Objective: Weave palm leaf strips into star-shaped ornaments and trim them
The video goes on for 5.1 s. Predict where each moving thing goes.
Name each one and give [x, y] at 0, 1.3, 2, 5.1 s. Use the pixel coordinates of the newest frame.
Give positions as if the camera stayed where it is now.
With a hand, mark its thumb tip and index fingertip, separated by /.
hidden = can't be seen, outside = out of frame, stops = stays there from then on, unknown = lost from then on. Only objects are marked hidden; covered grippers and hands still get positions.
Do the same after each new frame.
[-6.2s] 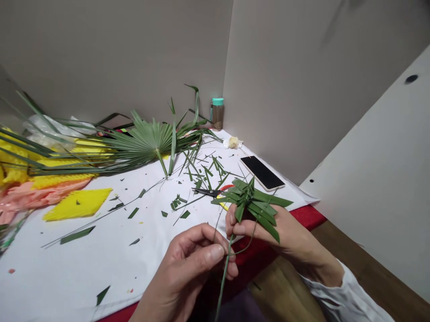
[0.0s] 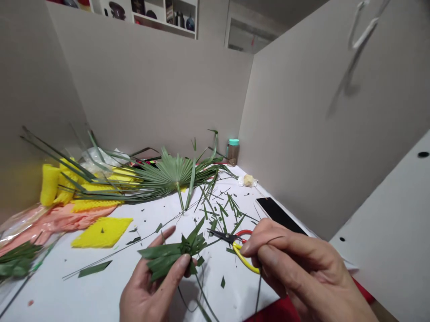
woven palm leaf ornament: [180, 252] [192, 257] [193, 249] hidden
left hand: [187, 250]/[169, 230] [192, 262]/[196, 256] [183, 247]/[176, 249] unknown
right hand: [252, 241]/[243, 258] [197, 221]/[198, 231] [243, 221]/[240, 222] unknown

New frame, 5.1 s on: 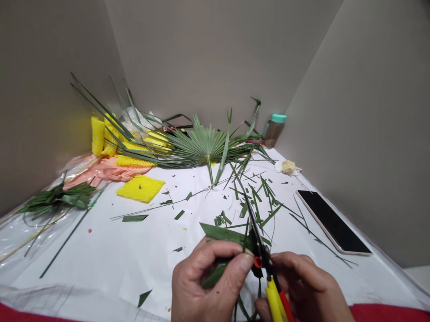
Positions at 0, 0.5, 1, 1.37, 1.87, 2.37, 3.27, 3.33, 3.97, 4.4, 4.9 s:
woven palm leaf ornament: hidden [246, 244] [238, 247] [232, 252] [235, 229] [237, 231] [222, 247] [223, 248] [239, 235] [270, 269] outside

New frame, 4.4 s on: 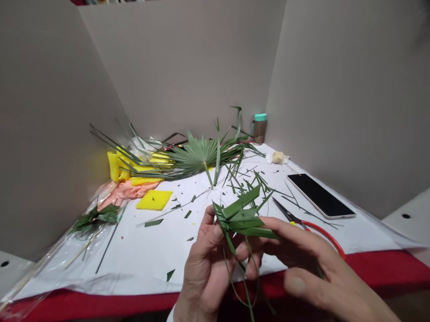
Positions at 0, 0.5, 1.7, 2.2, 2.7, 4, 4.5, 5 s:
woven palm leaf ornament: [236, 219] [258, 232] [236, 234] [225, 219] [224, 222] [226, 214] [236, 216] [237, 212]
right hand: [282, 266]/[252, 218] [298, 262]/[257, 225] [249, 269]/[239, 237] unknown

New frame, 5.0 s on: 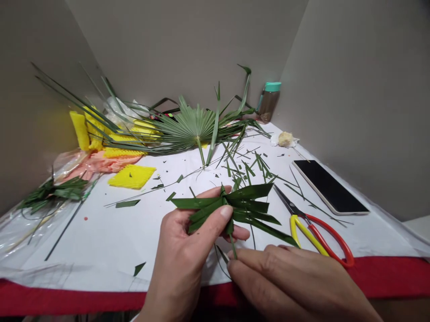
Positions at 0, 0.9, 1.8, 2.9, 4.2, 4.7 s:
woven palm leaf ornament: [228, 205] [236, 196] [248, 194] [254, 204] [250, 191] [240, 213]
left hand: [231, 200]/[228, 190] [245, 220]/[222, 183] [241, 231]/[241, 217] [248, 228]/[239, 233] [240, 236]/[229, 234] [245, 222]/[232, 210]
right hand: [255, 273]/[229, 269] [272, 269]/[241, 244] [262, 265]/[234, 235] [272, 232]/[251, 217] [266, 287]/[230, 245] outside/[241, 265]

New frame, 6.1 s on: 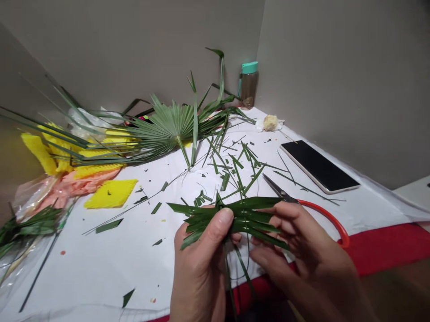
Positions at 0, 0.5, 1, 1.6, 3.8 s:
woven palm leaf ornament: [228, 218] [230, 220] [230, 222] [231, 232] hidden
left hand: [234, 207]/[231, 214] [233, 210]/[235, 219] [232, 210]/[231, 219] [222, 211]/[228, 211] unknown
right hand: [249, 234]/[255, 210] [248, 253]/[251, 222] unknown

